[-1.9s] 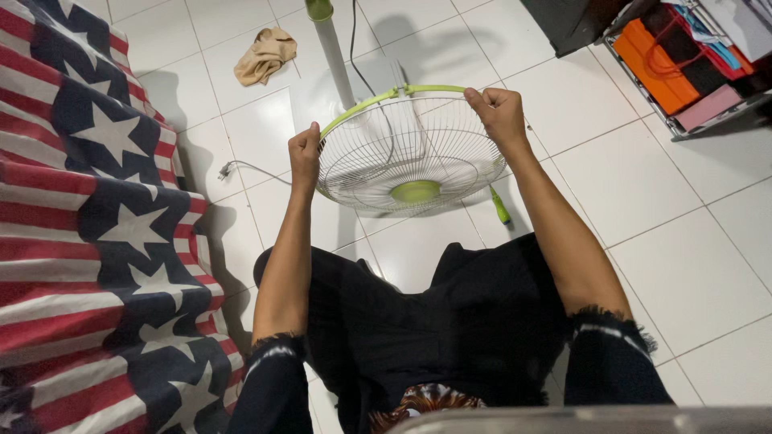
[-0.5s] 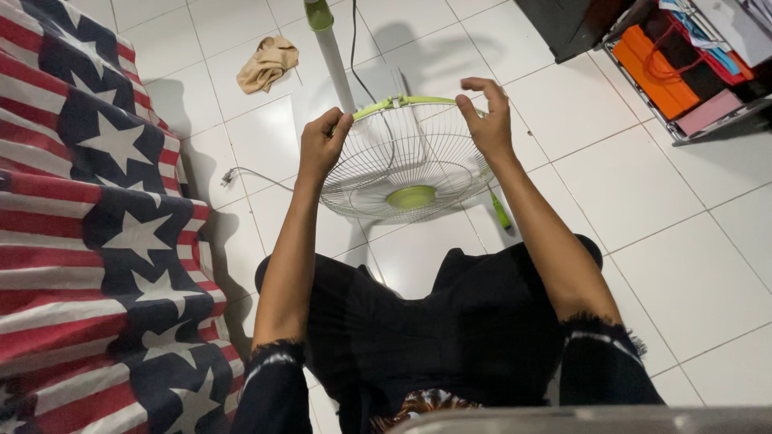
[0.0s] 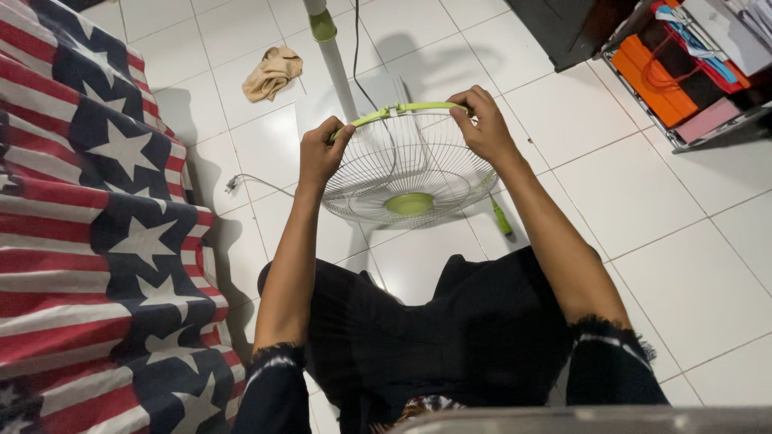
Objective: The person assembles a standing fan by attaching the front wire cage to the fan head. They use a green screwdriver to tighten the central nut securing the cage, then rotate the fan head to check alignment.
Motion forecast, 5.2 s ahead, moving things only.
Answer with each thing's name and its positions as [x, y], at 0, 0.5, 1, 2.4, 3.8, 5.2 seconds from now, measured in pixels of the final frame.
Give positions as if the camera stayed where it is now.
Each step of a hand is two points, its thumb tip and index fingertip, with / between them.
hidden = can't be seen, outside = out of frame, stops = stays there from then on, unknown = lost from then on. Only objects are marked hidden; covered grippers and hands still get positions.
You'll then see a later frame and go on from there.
wire fan cage with green rim and hub: [407, 168] [407, 169] [410, 165] [407, 166] [406, 158] [413, 103]
left hand: [352, 126]/[341, 140] [344, 127]/[338, 145] [326, 131]/[330, 146] [310, 137]/[312, 152] [289, 166]/[307, 163] [270, 144]/[285, 150]
right hand: [452, 109]/[451, 108] [450, 113]/[451, 117] [473, 111]/[482, 132] [501, 131]/[497, 147] [527, 118]/[514, 136] [621, 43]/[568, 50]

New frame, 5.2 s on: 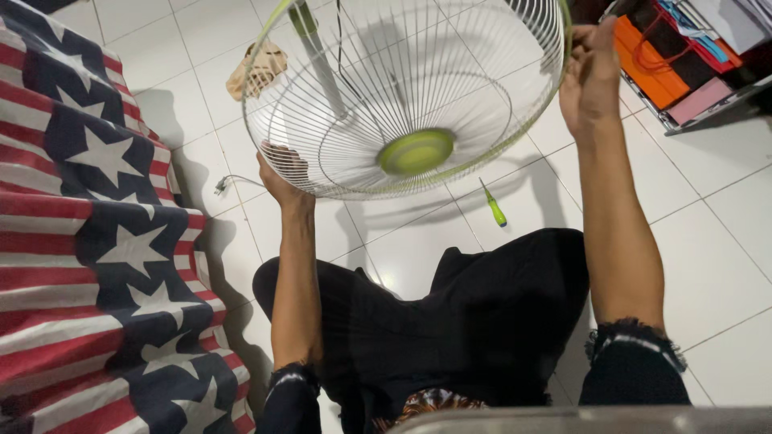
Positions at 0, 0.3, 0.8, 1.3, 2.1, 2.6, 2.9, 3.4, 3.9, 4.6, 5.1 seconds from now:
wire fan cage with green rim and hub: [405, 96] [400, 84] [421, 76] [408, 81] [423, 86] [422, 88] [431, 91] [424, 94] [440, 97] stops
left hand: [260, 144]/[275, 150] [237, 134]/[252, 146] [234, 124]/[247, 130] [232, 128]/[250, 155] [249, 132]/[266, 154] [252, 139]/[266, 152] [257, 147]/[271, 155] [259, 161]/[278, 161] [286, 167]/[293, 164] [270, 170]/[291, 172] [274, 158]/[296, 165]
right hand: [617, 26]/[563, 35] [579, 82]/[542, 60] [503, 153]/[474, 157] [467, 139]/[452, 122] [488, 145]/[461, 130] [492, 148]/[464, 131] [491, 151]/[466, 135] [502, 148]/[473, 129] [504, 154]/[477, 138] [499, 157]/[476, 145] [504, 156]/[480, 137]

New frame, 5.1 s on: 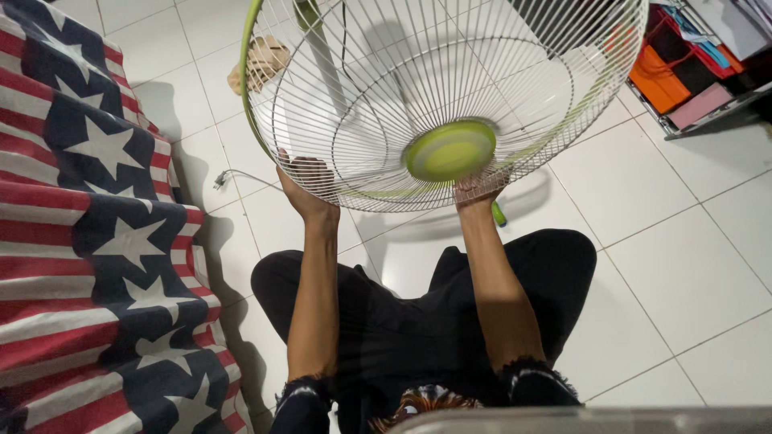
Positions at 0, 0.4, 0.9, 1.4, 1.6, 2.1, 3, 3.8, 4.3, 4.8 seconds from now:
wire fan cage with green rim and hub: [445, 94] [453, 98] [423, 88] [428, 84] [416, 91] [410, 137] [410, 169] stops
left hand: [278, 154]/[301, 162] [291, 168]/[310, 168] [294, 168]/[307, 167] [288, 151]/[301, 155] [284, 154]/[297, 157] [299, 175]/[312, 175] [346, 115]/[338, 93] [393, 108]/[386, 111] [399, 111]/[401, 96] [406, 112]/[402, 91]
right hand: [510, 158]/[486, 138] [518, 156]/[498, 136] [513, 148]/[498, 136] [510, 140]/[495, 128] [542, 135]/[522, 119] [538, 112]/[515, 124] [512, 140]/[498, 161] [468, 113]/[463, 107] [435, 113]/[439, 109] [439, 109]/[443, 112]

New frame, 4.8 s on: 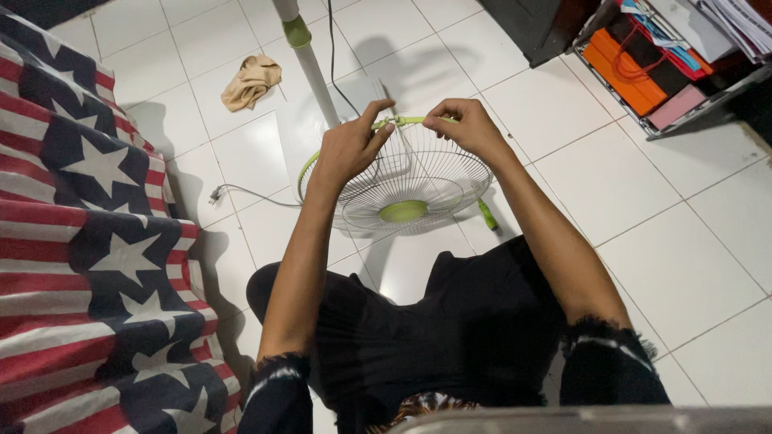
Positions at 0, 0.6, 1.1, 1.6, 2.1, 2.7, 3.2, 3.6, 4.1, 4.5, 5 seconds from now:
wire fan cage with green rim and hub: [398, 176] [398, 177] [398, 179] [381, 176] [377, 174] [375, 180] [380, 187] [367, 183] [367, 182] [367, 180] [377, 182]
left hand: [392, 125]/[388, 106] [396, 128]/[388, 115] [394, 129]/[384, 123] [353, 124]/[349, 116] [323, 127]/[322, 123] [294, 142]/[295, 140] [281, 167]/[284, 163] [263, 173]/[268, 170] [265, 176]/[270, 173] [266, 175]/[271, 172] [276, 170]/[283, 169]
right hand: [424, 122]/[429, 124] [422, 126]/[431, 126] [426, 129]/[430, 127] [474, 151]/[466, 148] [464, 169]/[460, 164] [464, 169]/[460, 169] [472, 168]/[466, 170] [467, 185]/[461, 181] [464, 180]/[458, 179] [462, 183]/[459, 178] [461, 201]/[455, 199]

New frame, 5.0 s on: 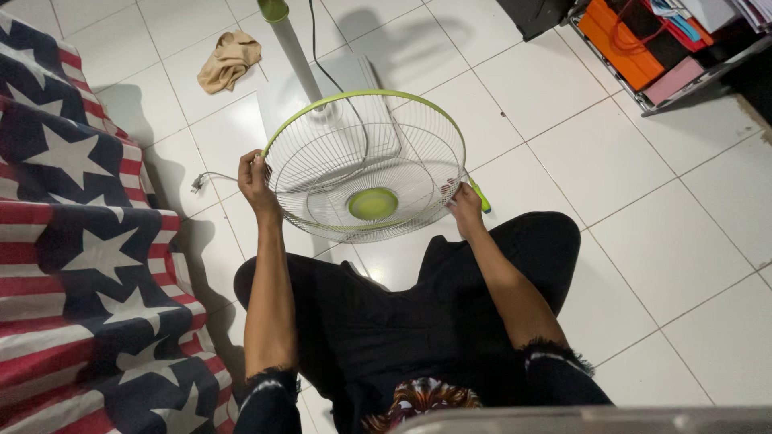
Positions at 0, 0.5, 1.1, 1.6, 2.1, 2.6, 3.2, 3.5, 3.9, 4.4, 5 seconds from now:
wire fan cage with green rim and hub: [365, 168] [369, 168] [385, 169] [390, 168] [400, 165] [402, 169] [416, 170] [421, 172] [435, 167] [442, 164] [443, 162]
left hand: [257, 158]/[265, 157] [261, 159]/[268, 157] [283, 148]/[289, 146] [294, 141]/[299, 139] [326, 129]/[328, 123] [351, 127]/[349, 120] [381, 129]/[366, 106] [382, 137]/[372, 98] [337, 144]/[346, 146] [339, 174]/[344, 163] [342, 179]/[345, 165]
right hand: [454, 184]/[448, 183] [453, 196]/[446, 190] [451, 197]/[442, 191] [447, 202]/[439, 200] [527, 141]/[541, 123] [354, 123]/[354, 114] [376, 125]/[391, 126] [388, 124]/[394, 122] [424, 114]/[426, 113] [435, 107]/[439, 106] [441, 104]/[445, 101]

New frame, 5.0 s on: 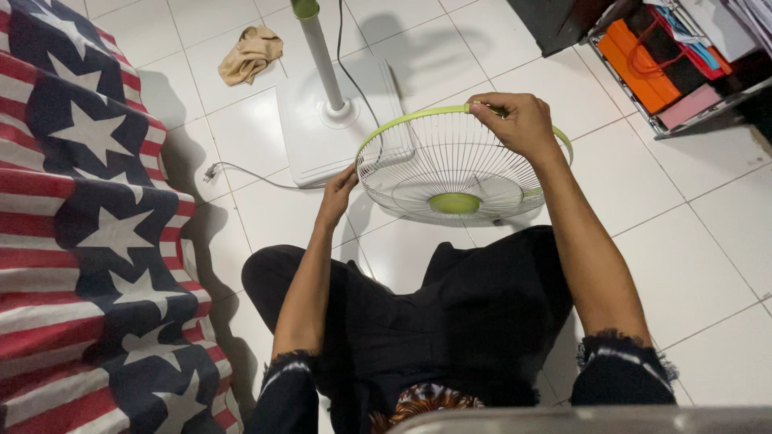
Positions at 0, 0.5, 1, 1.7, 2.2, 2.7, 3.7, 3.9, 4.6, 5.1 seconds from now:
wire fan cage with green rim and hub: [461, 166] [463, 165] [459, 168] [461, 169] [461, 174] [452, 154] [454, 117] [459, 112] [464, 108] [455, 104]
left hand: [356, 176]/[359, 163] [359, 173]/[367, 168] [356, 174]/[364, 170] [380, 213]/[378, 198] [384, 215]/[386, 203] [381, 214]/[382, 198] [404, 212]/[387, 190] [405, 206]/[394, 187] [414, 214]/[382, 187] [416, 212]/[397, 190]
right hand: [471, 109]/[473, 106] [485, 104]/[486, 100] [497, 101]/[494, 96] [520, 99]/[516, 95] [514, 106]/[511, 101] [536, 82]/[529, 80] [597, 49]/[579, 55] [612, 58]/[592, 71] [624, 66]/[600, 65] [617, 72]/[594, 68]

